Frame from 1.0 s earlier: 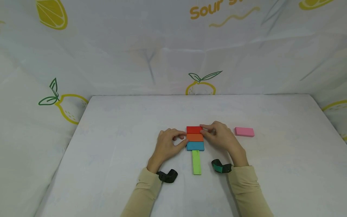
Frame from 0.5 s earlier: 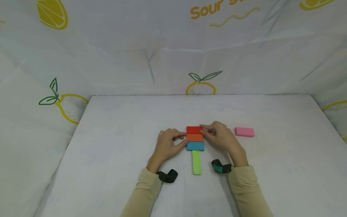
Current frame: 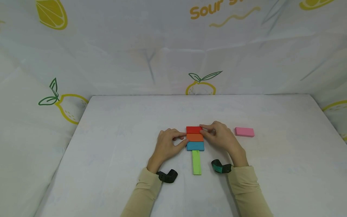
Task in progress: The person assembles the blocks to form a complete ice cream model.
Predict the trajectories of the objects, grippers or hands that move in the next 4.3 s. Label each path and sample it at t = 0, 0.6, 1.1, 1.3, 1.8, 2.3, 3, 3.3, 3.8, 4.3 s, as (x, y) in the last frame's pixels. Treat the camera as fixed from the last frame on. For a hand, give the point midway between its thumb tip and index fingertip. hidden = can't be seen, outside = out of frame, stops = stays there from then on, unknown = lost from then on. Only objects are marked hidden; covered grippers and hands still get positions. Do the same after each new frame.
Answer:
left hand: (191, 138) (191, 130) stops
right hand: (206, 130) (206, 130) (205, 130) (205, 130) (205, 130) (214, 126) (228, 124) (234, 124) (244, 126) (249, 130)

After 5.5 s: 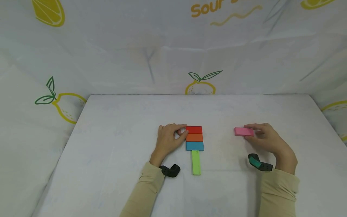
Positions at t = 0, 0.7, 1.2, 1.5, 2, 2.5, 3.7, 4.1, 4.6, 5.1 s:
pink rectangular block: (244, 131) (244, 131) (241, 127) (235, 125) (222, 123) (213, 121) (205, 123) (205, 123) (204, 123) (200, 123)
right hand: (250, 133) (249, 133) (246, 130) (240, 127) (227, 125) (219, 122) (212, 124) (216, 122) (216, 122) (212, 122)

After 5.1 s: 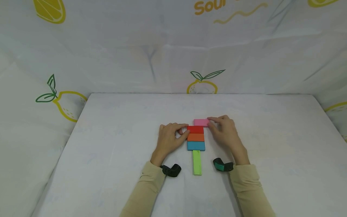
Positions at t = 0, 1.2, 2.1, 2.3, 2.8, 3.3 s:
pink rectangular block: (202, 122) (198, 123) (196, 122) stops

